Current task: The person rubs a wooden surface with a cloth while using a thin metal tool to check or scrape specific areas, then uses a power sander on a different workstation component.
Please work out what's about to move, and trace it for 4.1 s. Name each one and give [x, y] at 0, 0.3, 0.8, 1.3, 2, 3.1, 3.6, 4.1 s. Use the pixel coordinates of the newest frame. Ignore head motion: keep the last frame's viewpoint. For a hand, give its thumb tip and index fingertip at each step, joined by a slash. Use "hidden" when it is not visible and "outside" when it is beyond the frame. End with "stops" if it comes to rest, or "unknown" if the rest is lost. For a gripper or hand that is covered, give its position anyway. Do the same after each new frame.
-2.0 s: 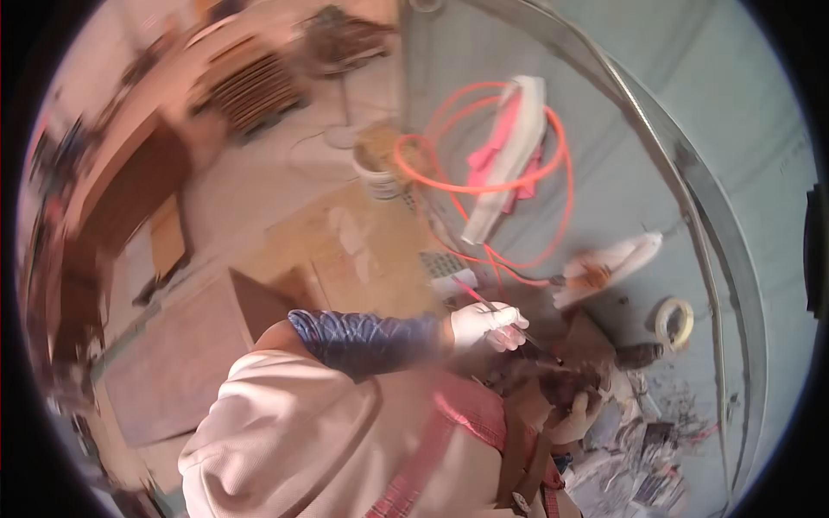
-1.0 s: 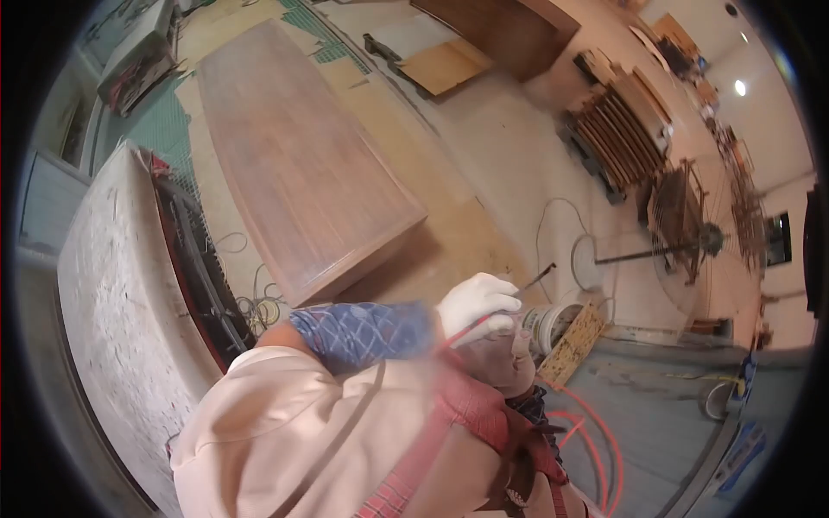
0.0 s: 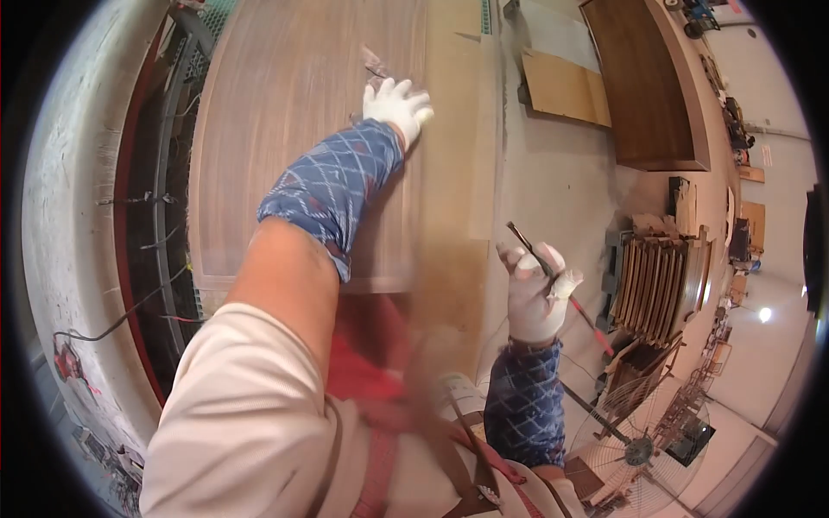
thin red-handled brush: [560, 285] [516, 185] [482, 137] [489, 136] [499, 154] [500, 197] [501, 223] [501, 272]
stained pink cloth rag: [377, 71] [398, 251] [261, 159] [273, 166] [285, 162] [293, 159] [306, 158] [304, 173]
left hand: [426, 121]/[428, 104] [387, 268]/[391, 262] [303, 183]/[296, 167] [313, 188]/[306, 172] [323, 182]/[316, 166] [327, 179]/[320, 162] [337, 174]/[328, 158] [332, 180]/[324, 163]
right hand: [580, 273]/[538, 247] [505, 159]/[486, 151] [452, 122]/[449, 120] [461, 125]/[457, 123] [466, 144]/[463, 142] [469, 191]/[465, 189] [471, 217]/[467, 218] [468, 268]/[460, 268]

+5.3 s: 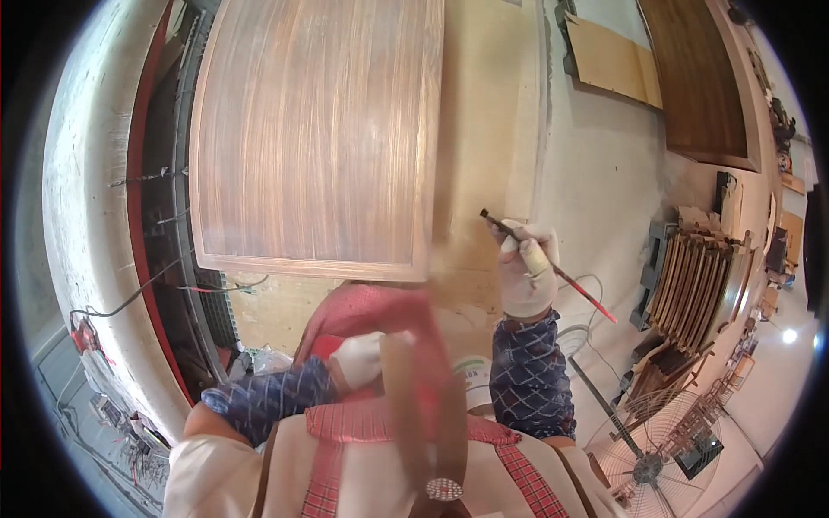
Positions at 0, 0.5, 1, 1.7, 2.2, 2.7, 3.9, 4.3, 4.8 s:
thin red-handled brush: [549, 263] [432, 260] [369, 159] [372, 140] [450, 280] [544, 291] [425, 193] [305, 310] [172, 293]
stained pink cloth rag: hidden [389, 314] [368, 191] [371, 175] [427, 242] [453, 63] hidden [263, 280] [207, 298]
left hand: [398, 354]/[412, 343] [421, 292]/[420, 274] [354, 155]/[369, 152] [360, 142]/[373, 136] [436, 311]/[455, 289] [466, 113]/[466, 107] [330, 322]/[330, 316] [315, 346]/[297, 318] [170, 313]/[173, 281]
right hand: [524, 244]/[518, 237] [443, 256]/[450, 225] [456, 286]/[468, 258] [442, 284]/[448, 257] [476, 276]/[480, 222] [582, 282]/[577, 264] [442, 165]/[404, 166] [293, 263]/[278, 241] [219, 330]/[217, 255]

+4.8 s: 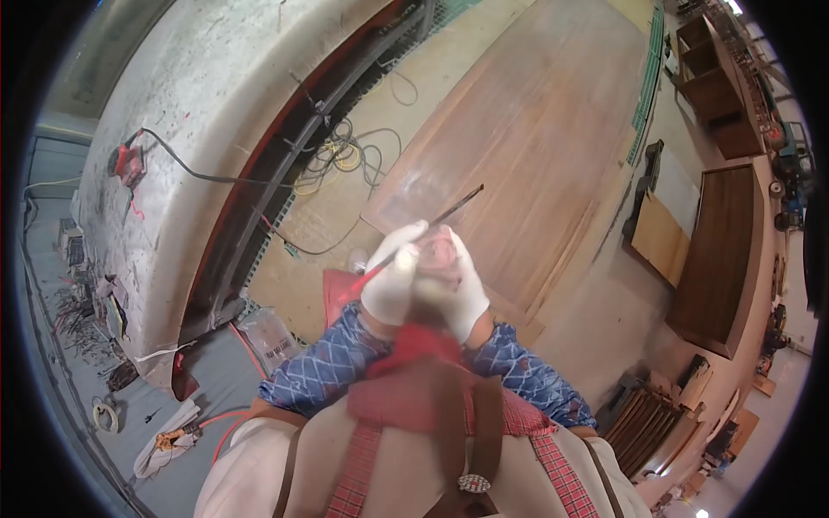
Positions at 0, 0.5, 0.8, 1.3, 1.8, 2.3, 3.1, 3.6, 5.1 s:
thin red-handled brush: [417, 237] [306, 150] [362, 109] [399, 90] [398, 90] [389, 100] [342, 156] [280, 204] [425, 62]
stained pink cloth rag: [437, 259] [434, 148] [502, 160] [496, 158] [493, 155] [494, 153] [498, 150] [413, 151] [504, 139]
left hand: [410, 250]/[415, 228] [294, 144]/[306, 145] [354, 99]/[364, 106] [398, 80]/[404, 86] [398, 80]/[404, 86] [387, 91]/[394, 97] [345, 154]/[350, 159] [266, 196]/[272, 195] [427, 56]/[432, 62]
right hand: [420, 284]/[440, 234] [435, 161]/[442, 143] [496, 170]/[513, 155] [492, 169]/[507, 156] [491, 166]/[505, 155] [491, 164]/[505, 155] [495, 160]/[510, 152] [421, 159]/[421, 157] [498, 148]/[506, 143]

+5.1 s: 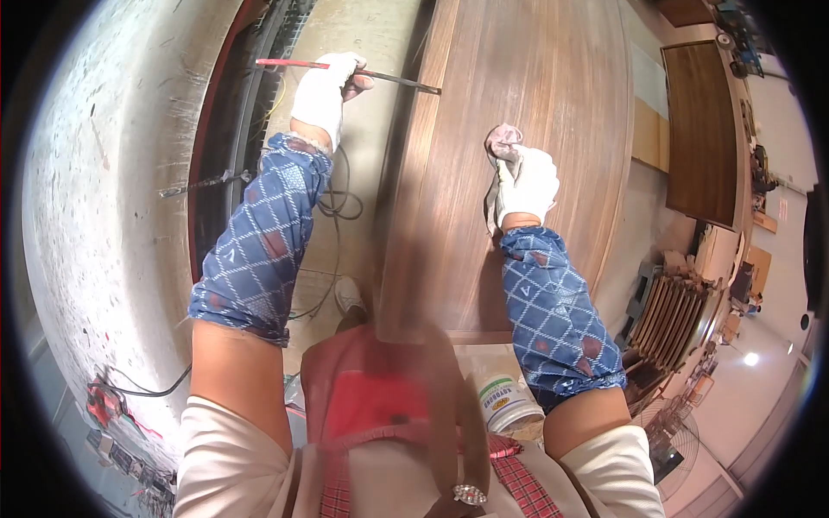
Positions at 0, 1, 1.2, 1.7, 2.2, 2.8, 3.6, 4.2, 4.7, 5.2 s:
thin red-handled brush: [348, 70] [289, 259] [311, 227] [321, 252] [290, 291] [285, 308] [347, 99] [364, 55] [369, 43] outside
stained pink cloth rag: [505, 144] [414, 148] [377, 310] [380, 320] [415, 116] [409, 165] [403, 229] [401, 194] [414, 149] [446, 64]
left hand: [349, 60]/[360, 64] [265, 260]/[277, 258] [286, 227]/[300, 222] [305, 243]/[320, 243] [261, 296]/[273, 295] [263, 301]/[277, 302] [338, 92]/[349, 92] [367, 46]/[376, 49] [373, 35]/[379, 38] outside
right hand: [501, 159]/[510, 148] [426, 174]/[433, 166] [399, 315]/[394, 306] [399, 336]/[390, 321] [417, 144]/[413, 135] [421, 381]/[416, 375] [404, 239]/[401, 225] [403, 207]/[407, 195] [420, 156]/[422, 147] [449, 80]/[451, 56]

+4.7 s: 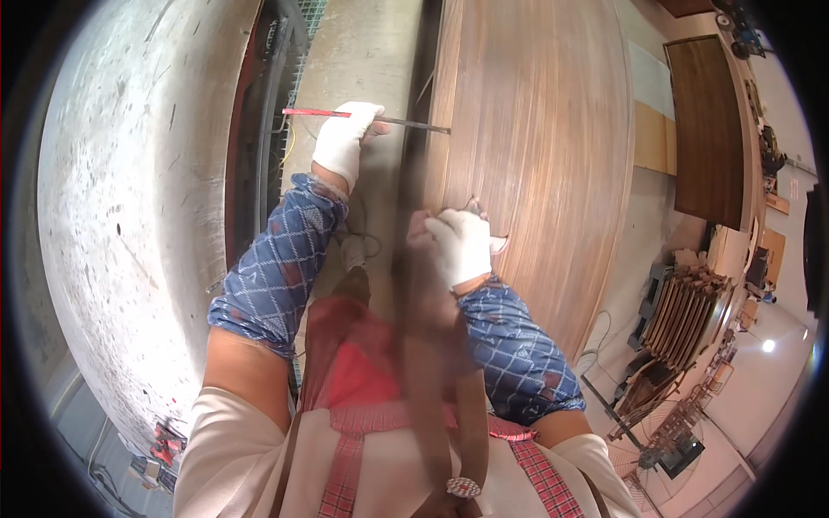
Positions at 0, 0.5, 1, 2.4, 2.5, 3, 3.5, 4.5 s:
thin red-handled brush: [367, 118] [380, 44] [338, 55] [353, 209] [334, 191] [358, 175] [338, 131] [261, 310]
stained pink cloth rag: [425, 231] [450, 129] [477, 23] [415, 253] [419, 234] [418, 277] [428, 151] [473, 308]
left hand: [370, 109]/[376, 110] [385, 35]/[395, 37] [315, 54]/[331, 51] [358, 202]/[369, 209] [318, 182]/[335, 182] [344, 169]/[355, 167] [320, 131]/[335, 126] [264, 285]/[279, 296]
right hand: [431, 236]/[432, 229] [454, 146]/[455, 120] [474, 34]/[486, 19] [420, 270]/[418, 250] [425, 245]/[424, 228] [423, 290]/[422, 272] [433, 159]/[436, 147] [472, 314]/[479, 304]

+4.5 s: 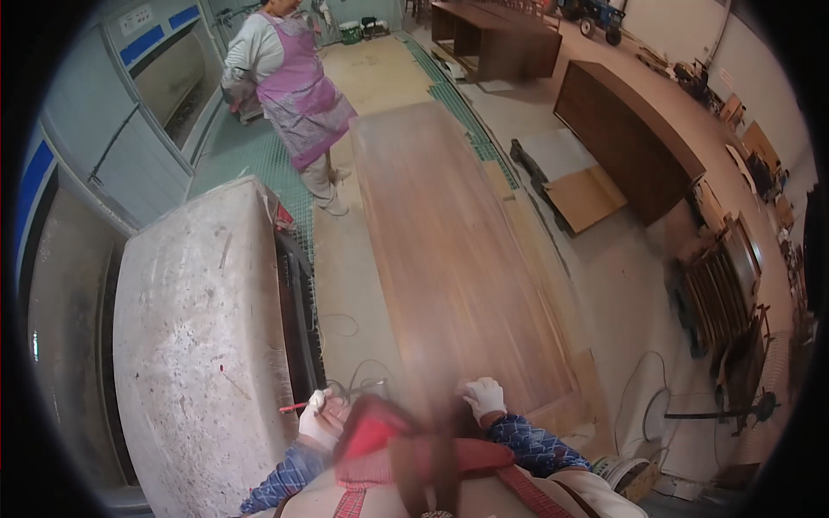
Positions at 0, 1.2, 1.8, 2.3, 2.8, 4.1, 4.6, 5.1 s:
thin red-handled brush: [319, 403] [326, 225] [342, 235] [334, 185] [330, 223] [328, 187] [335, 167] [313, 161]
stained pink cloth rag: [464, 394] [383, 218] [388, 260] [375, 197] [385, 242] [386, 230] [376, 185] [363, 122]
left hand: [319, 389]/[328, 395] [320, 221]/[328, 222] [343, 229]/[350, 233] [336, 180]/[341, 181] [323, 222]/[329, 221] [324, 183]/[331, 184] [337, 163]/[342, 165] [307, 161]/[313, 161]
right hand: [465, 398]/[467, 389] [384, 222]/[388, 215] [387, 264]/[385, 259] [376, 202]/[377, 193] [393, 247]/[386, 237] [384, 240]/[381, 229] [378, 191]/[377, 182] [360, 127]/[368, 122]

